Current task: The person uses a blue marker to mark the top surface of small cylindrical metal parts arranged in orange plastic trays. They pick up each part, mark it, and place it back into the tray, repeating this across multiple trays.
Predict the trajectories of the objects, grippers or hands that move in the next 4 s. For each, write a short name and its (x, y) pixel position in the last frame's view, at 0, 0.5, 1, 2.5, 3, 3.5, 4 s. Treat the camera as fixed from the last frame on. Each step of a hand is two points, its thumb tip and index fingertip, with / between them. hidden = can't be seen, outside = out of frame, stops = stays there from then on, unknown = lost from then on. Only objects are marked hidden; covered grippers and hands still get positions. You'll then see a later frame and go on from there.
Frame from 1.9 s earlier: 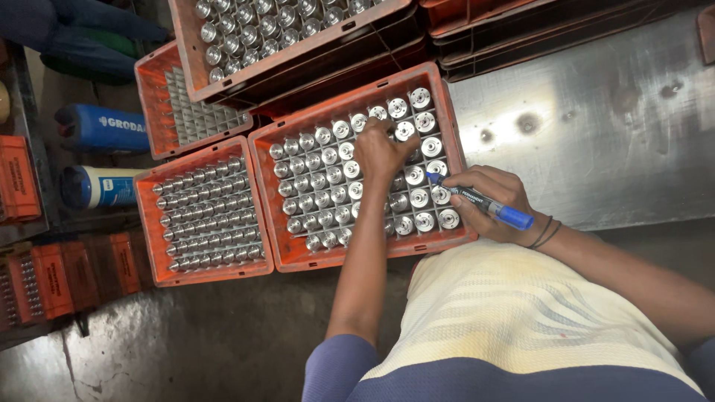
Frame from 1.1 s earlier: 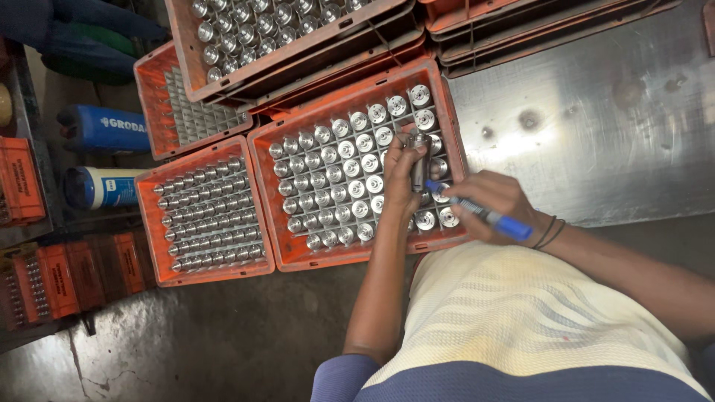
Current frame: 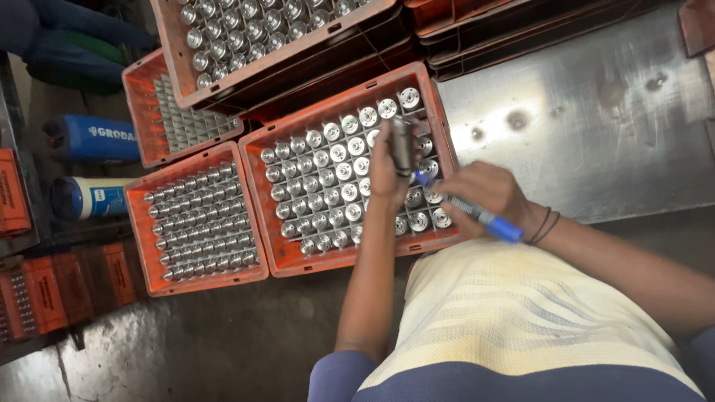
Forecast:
blue marker: (471, 209) (484, 200) (484, 198) (485, 196) (488, 194) (482, 199) (481, 197)
small metal cylinder: (402, 145) (415, 160) (414, 123) stops
small metal cylinder: (409, 98) (409, 98) (409, 98) (403, 112) (409, 99) stops
small metal cylinder: (387, 108) (387, 108) (387, 108) hidden (364, 118) (416, 166) (383, 119)
left hand: (382, 121)/(409, 123) (413, 145)/(418, 136) (409, 121)/(392, 107) (421, 121)/(395, 95) (373, 119)/(356, 108) (403, 145)/(418, 144) (394, 122)/(375, 109)
right hand: (445, 201)/(442, 189) (453, 196)/(449, 183) (457, 192)/(453, 179) (458, 190)/(455, 176) (456, 188)/(454, 176) (448, 203)/(443, 191) (452, 191)/(448, 178)

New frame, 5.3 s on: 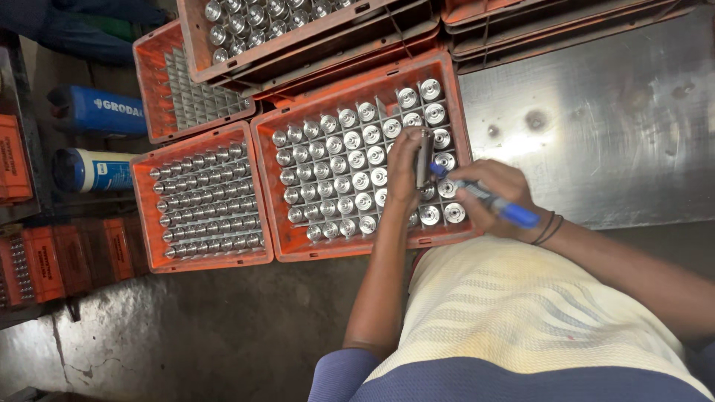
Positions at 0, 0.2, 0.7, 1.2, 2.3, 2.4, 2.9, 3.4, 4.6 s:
blue marker: (486, 197) (487, 196) (492, 190) (514, 190) (475, 216) (463, 233) (490, 204) (503, 205) (484, 216)
small metal cylinder: (423, 160) (420, 158) (386, 104) stops
small metal cylinder: (408, 218) (408, 218) (408, 218) (403, 215) (404, 188) (396, 193) (403, 219) hidden hidden
small metal cylinder: (430, 216) (430, 216) (430, 216) (430, 216) (430, 216) (430, 216) (430, 216) (419, 205) (417, 175)
left hand: (414, 137)/(425, 136) (415, 139)/(418, 135) (374, 114)/(364, 99) (408, 209)/(400, 199) (395, 170)/(402, 160) (380, 174)/(395, 169) (412, 213)/(397, 212) (420, 197)/(416, 184) (416, 155)/(420, 146)
right hand: (456, 199)/(452, 185) (454, 193)/(449, 182) (462, 183)/(459, 169) (484, 183)/(482, 169) (442, 223)/(436, 213) (440, 228)/(434, 218) (459, 201)/(454, 189) (466, 199)/(465, 186) (458, 217)/(453, 205)

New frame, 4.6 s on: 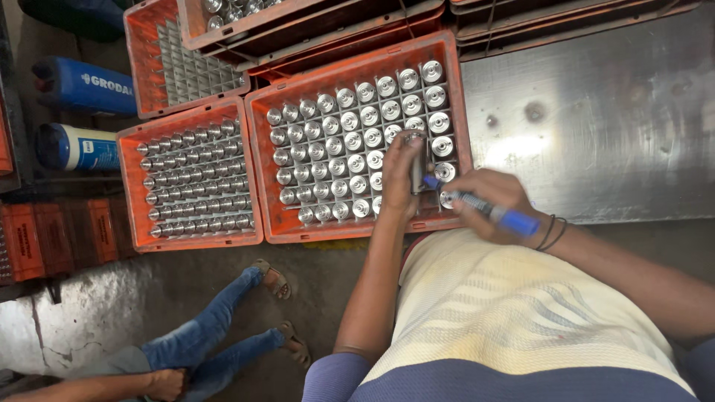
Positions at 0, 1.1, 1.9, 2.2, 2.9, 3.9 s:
blue marker: (483, 205) (509, 205) (508, 209) (523, 197) (496, 195) (521, 189)
small metal cylinder: (416, 162) (427, 201) (427, 201) (427, 201) (427, 201) hidden
small metal cylinder: (445, 172) (415, 159) (429, 165) (447, 175) stops
small metal cylinder: (448, 199) (448, 199) (448, 199) (448, 199) (429, 153) (445, 206)
left hand: (415, 142)/(419, 134) (391, 144)/(418, 139) (431, 160)/(429, 156) (450, 200)/(438, 187) (423, 139)/(435, 137) (436, 201)/(443, 192)
right hand: (456, 205)/(451, 193) (475, 194)/(472, 183) (476, 202)/(473, 191) (490, 186)/(488, 174) (462, 195)/(460, 184) (492, 177)/(490, 166)

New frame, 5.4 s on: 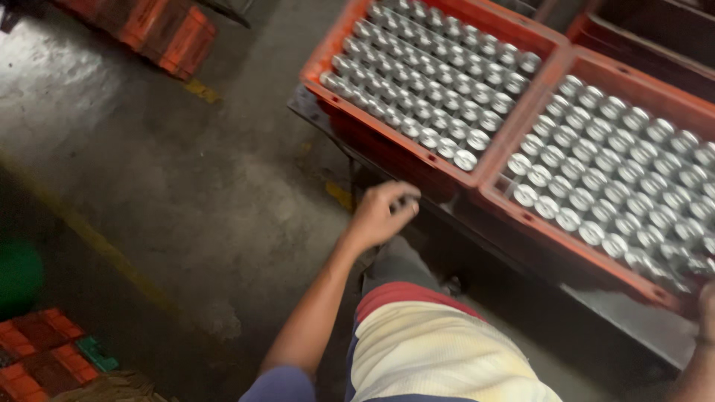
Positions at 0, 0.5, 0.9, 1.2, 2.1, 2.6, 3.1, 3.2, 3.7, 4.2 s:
orange tray of metal parts: (430, 84) (427, 78) (408, 67) (355, 39) outside outside outside outside outside outside
left hand: (414, 204)/(416, 191) (383, 49)/(383, 39) (395, 101)/(385, 98) (340, 99)/(349, 94) outside outside outside outside outside outside

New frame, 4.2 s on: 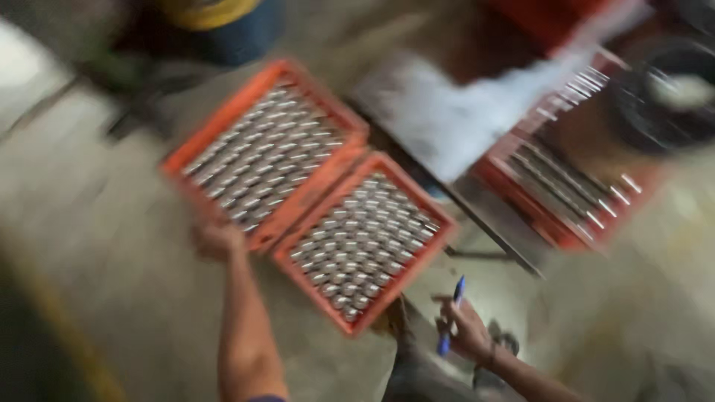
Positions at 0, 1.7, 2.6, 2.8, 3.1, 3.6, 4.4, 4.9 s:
blue marker: (451, 316) outside outside outside outside (523, 298) outside outside
orange tray of metal parts: hidden outside outside outside outside (415, 311) (350, 226) hidden
orange tray of metal parts: (266, 154) hidden hidden hidden (267, 168) (267, 168) (267, 168) hidden
left hand: (220, 211)/(207, 220) outside outside outside outside (333, 315)/(328, 309) (372, 390)/(350, 387) outside
right hand: (441, 317)/(442, 306) outside outside outside outside (499, 291)/(507, 289) outside/(529, 400) outside

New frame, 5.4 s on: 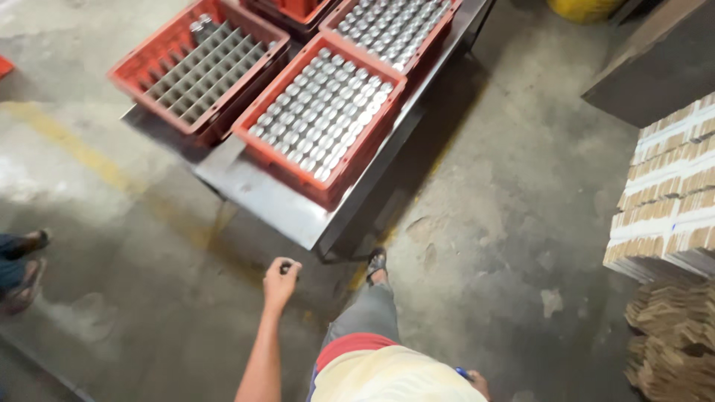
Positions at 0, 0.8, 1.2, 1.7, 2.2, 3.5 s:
blue marker: (463, 374) (482, 36) outside (483, 15) outside (361, 60)
orange tray of metal parts: (393, 22) (393, 22) (385, 46) (419, 48) (414, 22) (305, 145)
left hand: (300, 252)/(296, 252) (288, 161)/(272, 176) (356, 71)/(339, 68) (369, 60)/(358, 71) (371, 40)/(367, 49) (253, 171)/(245, 171)
right hand: (450, 355)/(451, 354) (462, 32)/(472, 32) outside (460, 27)/(457, 27) (449, 1)/outside (341, 70)/(351, 61)

